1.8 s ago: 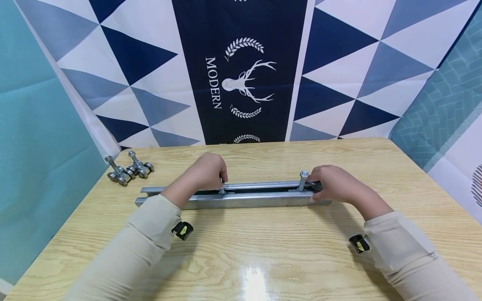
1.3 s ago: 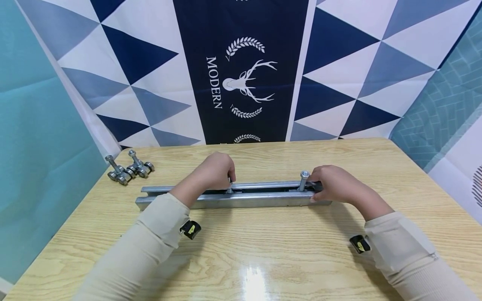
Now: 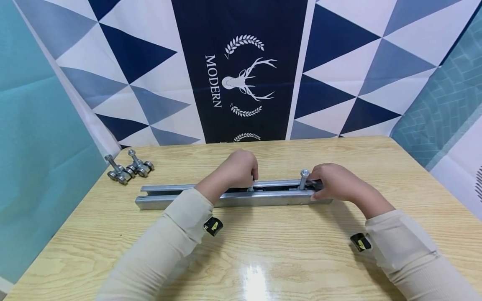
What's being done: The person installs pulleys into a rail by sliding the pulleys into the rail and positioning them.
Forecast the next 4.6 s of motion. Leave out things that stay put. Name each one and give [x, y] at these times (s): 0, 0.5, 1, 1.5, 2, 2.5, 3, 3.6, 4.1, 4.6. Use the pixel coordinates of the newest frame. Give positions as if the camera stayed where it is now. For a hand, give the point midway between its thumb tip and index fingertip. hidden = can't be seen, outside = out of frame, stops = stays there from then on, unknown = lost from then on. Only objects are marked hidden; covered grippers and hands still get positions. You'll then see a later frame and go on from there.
left hand: [260, 180] [266, 181] [264, 181] [262, 181] [251, 171] [230, 178] [203, 175] [168, 172] [156, 173] [146, 175]

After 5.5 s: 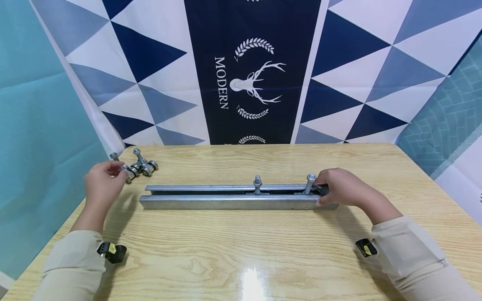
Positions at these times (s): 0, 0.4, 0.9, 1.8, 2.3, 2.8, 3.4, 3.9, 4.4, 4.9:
metal pulley with bolt: [125, 171] [125, 171] [125, 171] [127, 170] [123, 170] [124, 173] [121, 180] [124, 186] [132, 192] [137, 195]
left hand: [131, 168] [129, 164] [127, 162] [126, 155] [124, 155] [125, 158] [125, 165] [125, 172] [130, 178] [136, 180]

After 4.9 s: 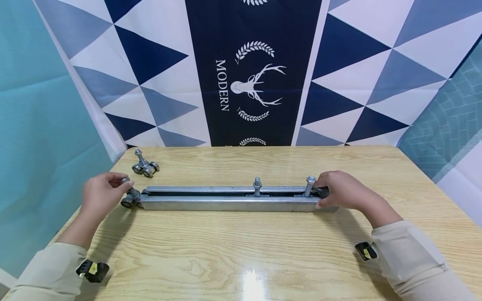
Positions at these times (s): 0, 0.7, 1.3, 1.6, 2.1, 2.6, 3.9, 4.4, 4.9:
metal pulley with bolt: [133, 196] [142, 193] [147, 192] [150, 193] [156, 192] [159, 192] [175, 191] [180, 191] [188, 191]
left hand: [137, 181] [149, 181] [154, 182] [157, 183] [163, 183] [167, 183] [183, 184] [188, 184] [197, 183]

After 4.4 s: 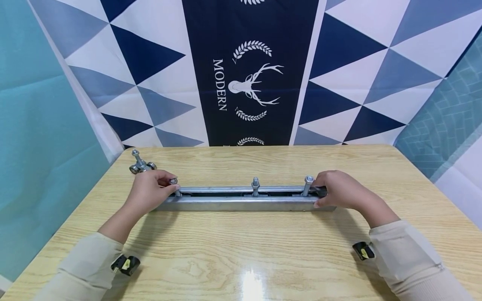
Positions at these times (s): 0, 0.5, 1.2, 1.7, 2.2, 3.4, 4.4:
metal pulley with bolt: [178, 191] [185, 191] [197, 192] [200, 192] [201, 191] stops
left hand: [186, 184] [194, 183] [206, 183] [209, 183] [211, 183] [215, 182] [184, 180]

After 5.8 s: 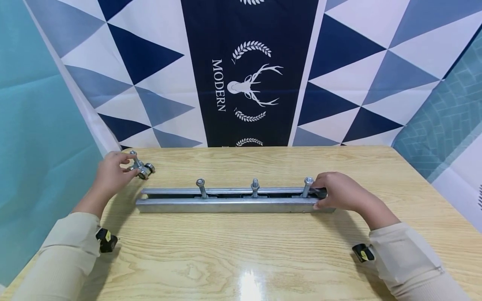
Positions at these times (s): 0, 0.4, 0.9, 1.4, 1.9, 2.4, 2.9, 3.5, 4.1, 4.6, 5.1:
metal pulley with bolt: [140, 167] [140, 167] [140, 168] [138, 173] [133, 178] [127, 185] [124, 191] [126, 199] [129, 198] [131, 197] [136, 197]
left hand: [145, 164] [143, 155] [143, 155] [143, 160] [137, 164] [131, 169] [126, 176] [129, 185] [134, 185] [138, 184] [144, 184]

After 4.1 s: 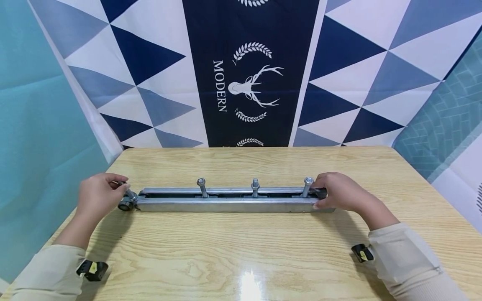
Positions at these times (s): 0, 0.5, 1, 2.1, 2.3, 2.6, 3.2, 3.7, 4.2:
metal pulley with bolt: [130, 197] [133, 196] [137, 196] [146, 194] [149, 194] [150, 194] [154, 193] [158, 193] [161, 193]
left hand: [135, 184] [139, 184] [146, 183] [154, 184] [157, 184] [158, 185] [163, 185] [167, 185] [170, 186]

